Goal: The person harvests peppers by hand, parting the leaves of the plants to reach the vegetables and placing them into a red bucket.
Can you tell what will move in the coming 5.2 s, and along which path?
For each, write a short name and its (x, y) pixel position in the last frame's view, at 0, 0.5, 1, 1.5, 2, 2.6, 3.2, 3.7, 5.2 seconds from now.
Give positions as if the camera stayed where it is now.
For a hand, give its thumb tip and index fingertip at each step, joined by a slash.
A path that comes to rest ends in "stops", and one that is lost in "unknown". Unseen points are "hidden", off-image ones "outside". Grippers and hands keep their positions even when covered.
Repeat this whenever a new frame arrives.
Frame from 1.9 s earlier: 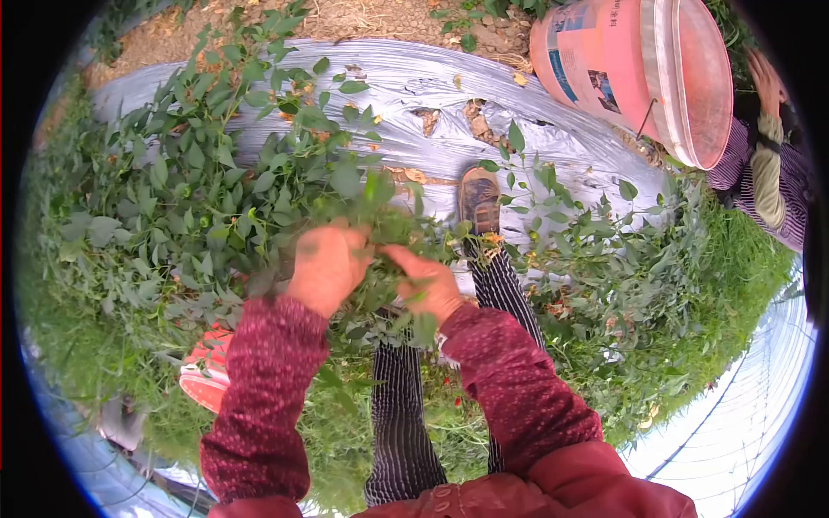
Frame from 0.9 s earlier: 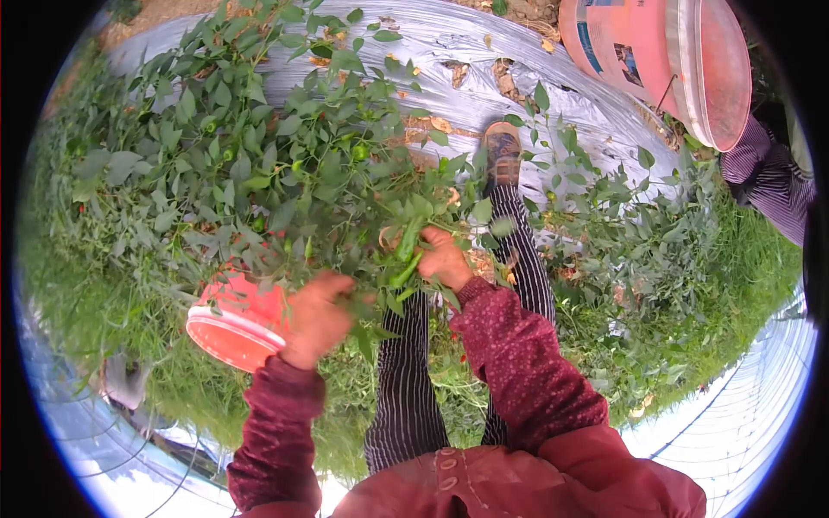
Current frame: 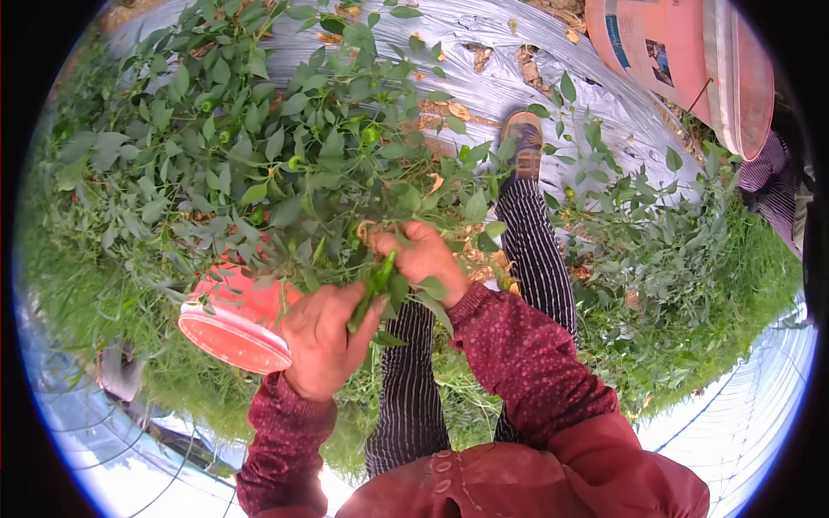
leafy pepper plant: (389, 233) (380, 229) (380, 227) (371, 226) (364, 236) (374, 244) (397, 232) (378, 186) (375, 188)
long green pepper: (361, 311) (303, 323) (258, 348) (233, 362) (218, 371) hidden hidden hidden hidden
slender green pepper: (385, 272) (376, 271) (370, 275) (342, 313) hidden hidden hidden hidden hidden
small red pepper: (354, 322) (337, 350) (284, 374) (255, 386) (236, 393) hidden hidden hidden hidden
plump green pepper: hidden hidden hidden hidden hidden hidden hidden (328, 184) (381, 248)
left hand: (375, 305)/(362, 290) (349, 324)/(332, 316) (363, 294)/(352, 269) (342, 332)/(345, 302) (224, 376)/(218, 364) (258, 229)/(251, 226) (352, 137)/(355, 117) (345, 182)/(343, 171) (388, 220)/(383, 196)
right hand: (372, 234)/(374, 241) (371, 231)/(370, 234) (358, 233)/(366, 232) (355, 228)/(363, 232) (355, 245)/(367, 253) (360, 263)/(375, 265) (380, 263)/(385, 250) (413, 209)/(435, 198) (379, 225)/(376, 202)

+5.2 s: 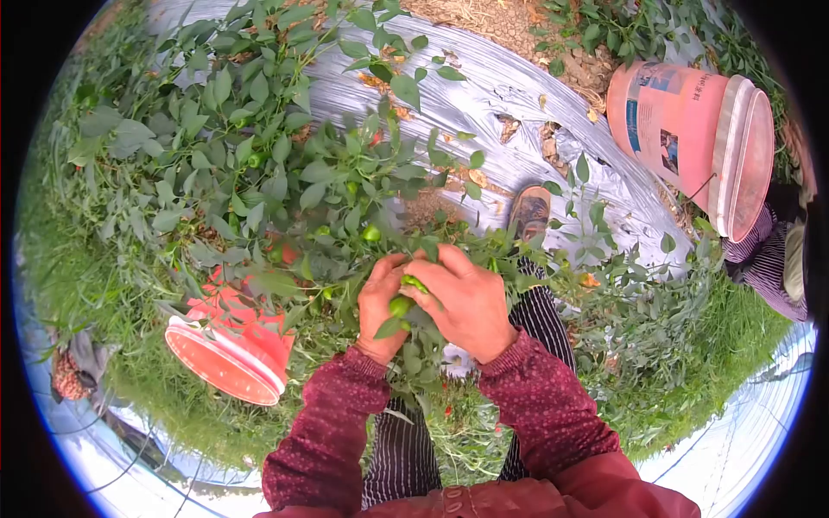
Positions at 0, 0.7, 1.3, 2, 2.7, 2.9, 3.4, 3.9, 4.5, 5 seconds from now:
leafy pepper plant: (408, 253) (400, 280) (397, 285) (389, 283) (386, 285) (390, 289) (375, 259) (376, 291) (406, 276) (418, 274)
small green pepper: (370, 234) (370, 234) (376, 308) hidden hidden hidden hidden hidden hidden hidden
short green pepper: hidden hidden hidden hidden (436, 226) (441, 246) (451, 298) (463, 363) (431, 372) hidden
left hand: (411, 283)/(408, 258) (434, 337)/(438, 319) (375, 318)/(379, 297) (386, 343)/(381, 324) (231, 396)/(227, 388) (255, 355)/(252, 345) (448, 270)/(452, 243) (452, 372)/(461, 347) (443, 377)/(436, 356) (368, 280)/(360, 254)
right hand: (414, 293)/(416, 271) (415, 291)/(418, 264) (406, 309)/(405, 285) (400, 310)/(399, 280) (399, 310)/(397, 277) (400, 314)/(397, 283) (402, 304)/(403, 284) (386, 290)/(395, 260) (416, 262)/(426, 257) (462, 232)/(444, 242)

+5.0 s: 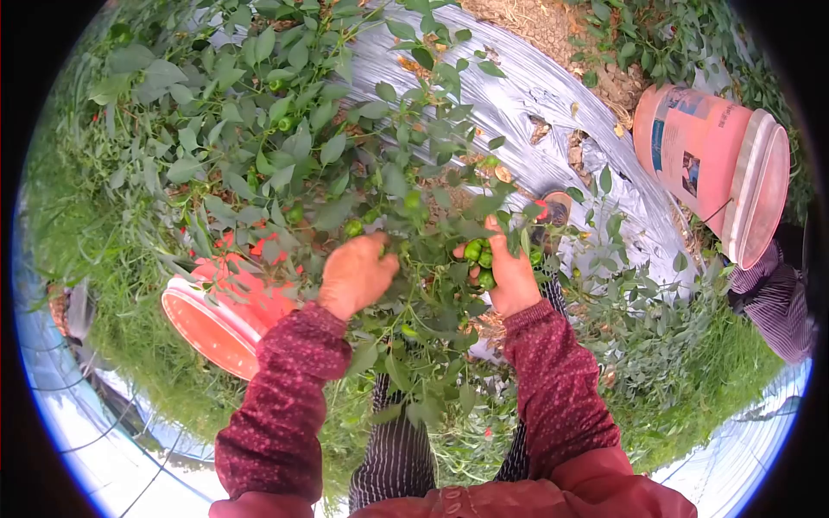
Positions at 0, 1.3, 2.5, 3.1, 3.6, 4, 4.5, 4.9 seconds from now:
leafy pepper plant: (440, 259) (419, 290) (408, 289) (441, 289) (443, 290) (447, 288) (454, 284) (471, 281)
handful of green peppers: hidden (389, 310) (383, 332) (362, 268) (363, 351) (372, 375) (381, 399) (227, 369)
left hand: (389, 259)/(383, 233) (404, 311)/(402, 293) (394, 328)/(384, 318) (381, 274)/(378, 268) (377, 354)/(371, 339) (386, 335)/(383, 341) (389, 391)/(386, 384) (241, 363)/(233, 353)
right hand: (490, 222)/(470, 230) (417, 311)/(415, 299) (414, 310)/(404, 299) (456, 305)/(457, 298) (459, 304)/(467, 297) (462, 300)/(461, 290) (465, 297)/(467, 288) (481, 290)/(479, 281)

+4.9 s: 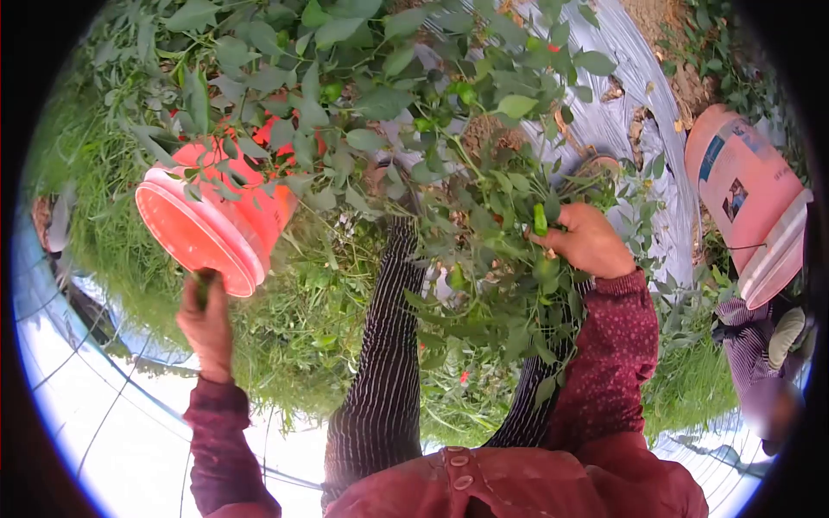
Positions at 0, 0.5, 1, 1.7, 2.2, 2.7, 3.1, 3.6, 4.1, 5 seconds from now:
leafy pepper plant: (525, 223) (535, 219) (531, 217) (529, 215) (534, 213) (535, 203) (533, 212) (531, 212) (528, 213) (499, 216)
left hand: (221, 280)/(212, 266) (418, 191)/(442, 166) (429, 200)/(429, 184) (408, 269)/(418, 267) (438, 213)/(446, 209) (457, 256)/(457, 237) (441, 300)/(437, 283) (410, 319)/(415, 304) (407, 343)/(416, 330) (445, 170)/(464, 129)
right hand: (536, 237)/(533, 226) (546, 238)/(541, 227) (544, 229)/(542, 221) (540, 227)/(537, 218) (550, 223)/(541, 207) (550, 219)/(542, 205) (545, 226)/(546, 222) (542, 230)/(537, 219) (537, 235)/(536, 230) (522, 250)/(529, 242)

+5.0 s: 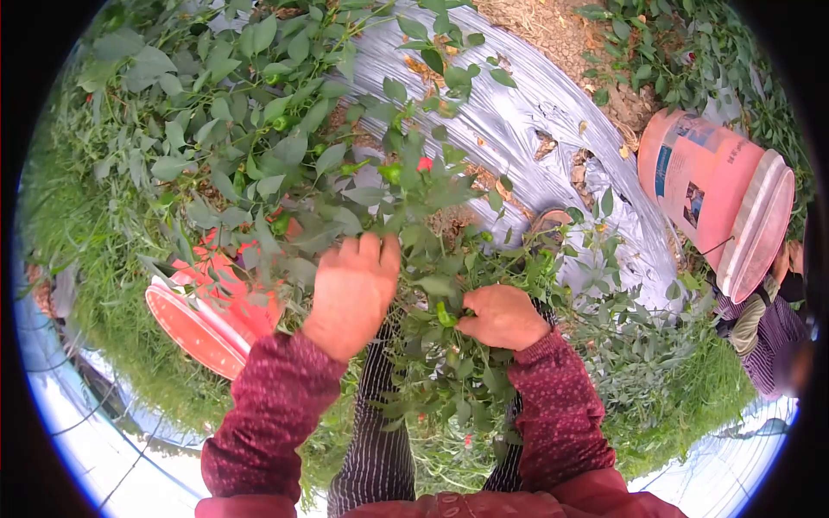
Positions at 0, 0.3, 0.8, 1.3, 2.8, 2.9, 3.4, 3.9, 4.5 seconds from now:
leafy pepper plant: (440, 300) (412, 303) (389, 304) (378, 306) (427, 315) (423, 317) (418, 311) (426, 314) (419, 319)
left hand: (378, 275)/(386, 239) (357, 323)/(354, 292) (386, 345)/(368, 338) (388, 347)/(370, 337) (397, 338)/(399, 314) (388, 355)/(387, 334) (212, 359)/(211, 349) (380, 367)/(388, 345) (371, 431)/(378, 407)
right hand: (464, 326)/(472, 316) (440, 333)/(440, 303) (391, 342)/(398, 321) (394, 337)/(381, 313) (423, 348)/(417, 324) (423, 349)/(415, 328) (427, 345)/(424, 329) (433, 348)/(419, 336) (434, 353)/(424, 339)

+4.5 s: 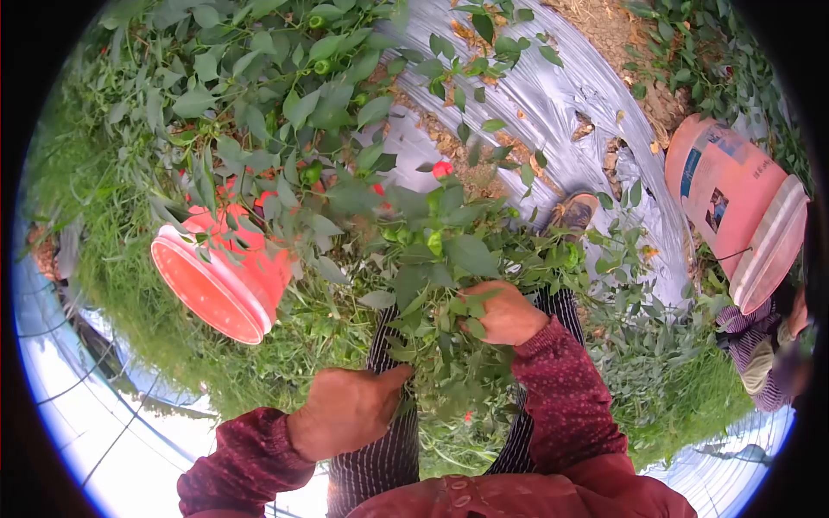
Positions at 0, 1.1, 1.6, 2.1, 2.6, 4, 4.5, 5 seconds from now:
leafy pepper plant: (449, 285) (490, 275) (499, 273) (503, 267) (510, 263) (457, 277) (434, 289) (437, 289)
tapered green pepper: hidden hidden (371, 241) (362, 237) (354, 233) hidden hidden hidden
curved red pepper: (378, 192) (378, 192) (378, 192) (378, 192) (378, 192) (383, 261) (359, 327) (359, 334)
left hand: (395, 401)/(404, 375) (395, 193)/(400, 199) (353, 227)/(360, 227) (362, 219)/(369, 221) (340, 224)/(348, 211) (427, 327)/(438, 298) (382, 353)/(379, 344) (368, 293)/(363, 281)
right hand: (462, 322)/(452, 306) (526, 292)/(474, 270) (513, 294)/(485, 279) (522, 283)/(485, 269) (548, 242)/(498, 254) (450, 325)/(446, 281) (438, 304)/(436, 283) (439, 301)/(437, 291)

